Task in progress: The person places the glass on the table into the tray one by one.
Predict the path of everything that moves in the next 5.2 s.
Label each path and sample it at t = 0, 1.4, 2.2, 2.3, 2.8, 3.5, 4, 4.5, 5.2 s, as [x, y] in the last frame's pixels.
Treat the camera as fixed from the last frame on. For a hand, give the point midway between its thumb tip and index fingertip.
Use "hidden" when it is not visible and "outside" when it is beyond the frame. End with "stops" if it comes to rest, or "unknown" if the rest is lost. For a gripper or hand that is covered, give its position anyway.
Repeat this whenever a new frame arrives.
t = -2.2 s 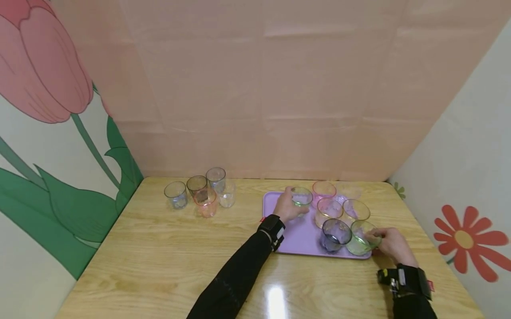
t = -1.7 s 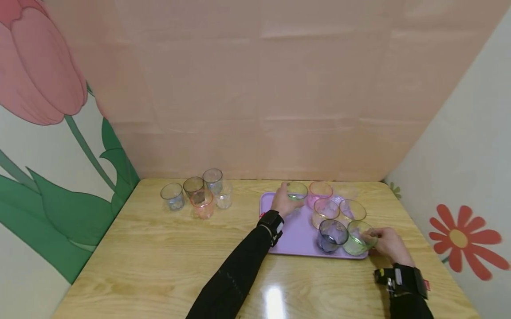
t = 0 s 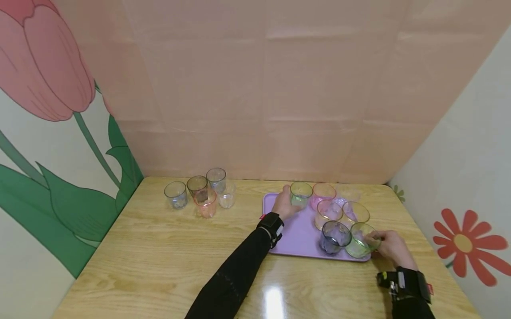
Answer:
pink glass: [207, 204] [207, 204] [207, 203] [207, 203] [207, 203] [206, 202] [206, 199] [209, 193] [243, 196]
left hand: [309, 197] [270, 200] [229, 189] [225, 188] [219, 193] [219, 198] [217, 197] [223, 190] [259, 193]

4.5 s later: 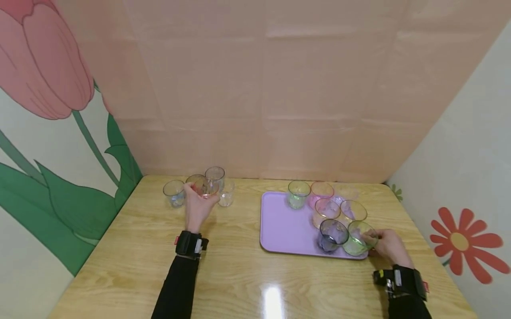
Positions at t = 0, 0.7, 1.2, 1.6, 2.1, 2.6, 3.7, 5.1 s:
pink glass: [208, 191] [241, 195] [266, 199] [286, 207] [298, 211] stops
left hand: [221, 189] [257, 192] [283, 198] [301, 205] [313, 210] [315, 214] [315, 212] [292, 202]

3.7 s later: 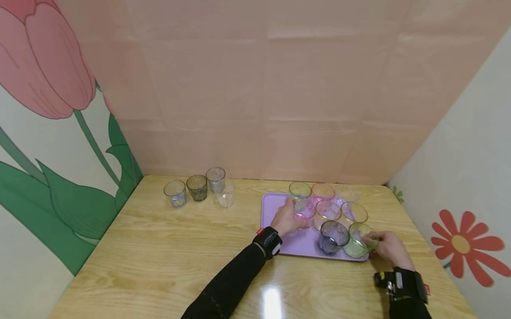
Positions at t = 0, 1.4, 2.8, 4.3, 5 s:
blue glass: [176, 194] [176, 194] [179, 190] [172, 193] [192, 187]
left hand: [316, 213] [293, 203] [203, 183] [186, 189] [208, 183]

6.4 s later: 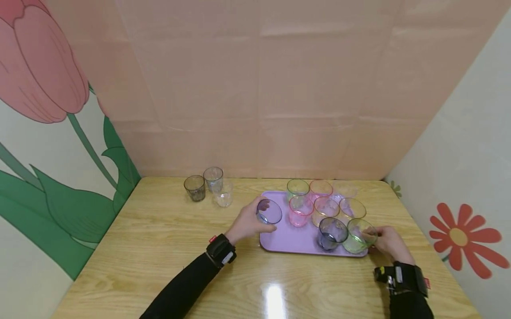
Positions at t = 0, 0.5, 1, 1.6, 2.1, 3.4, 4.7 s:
blue glass: [268, 214] [285, 225] [289, 228] [292, 231] [292, 231] [298, 233] [304, 233]
left hand: [286, 215] [301, 227] [306, 230] [309, 234] [310, 234] [313, 234] [318, 238]

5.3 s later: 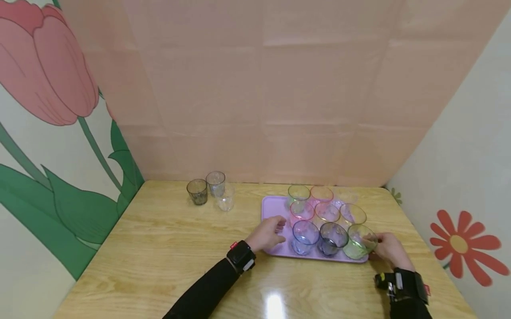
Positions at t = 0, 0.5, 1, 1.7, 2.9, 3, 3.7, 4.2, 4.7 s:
clear glass: [225, 198] [225, 198] [226, 197] [226, 196] [233, 194] [237, 194] [266, 194] [273, 196] [276, 197]
left hand: [299, 231] [278, 209] [254, 197] [236, 193] [246, 191] [251, 191] [280, 193] [287, 192] [290, 193]

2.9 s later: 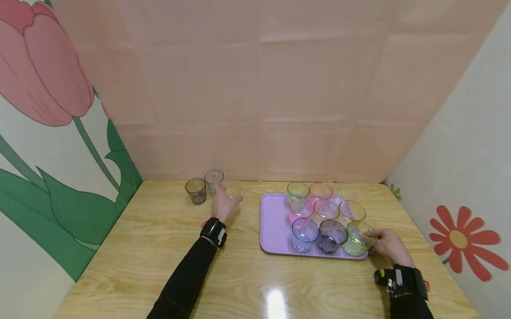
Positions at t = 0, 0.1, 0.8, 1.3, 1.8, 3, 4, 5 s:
clear glass: [232, 193] [236, 193] [265, 193] [272, 194] stops
grey-blue glass: [214, 182] [214, 182] [214, 182] [214, 182] [214, 182] [214, 182] hidden [231, 185]
left hand: [245, 190] [250, 190] [279, 191] [286, 190] [290, 191] [279, 183] [234, 178] [245, 181]

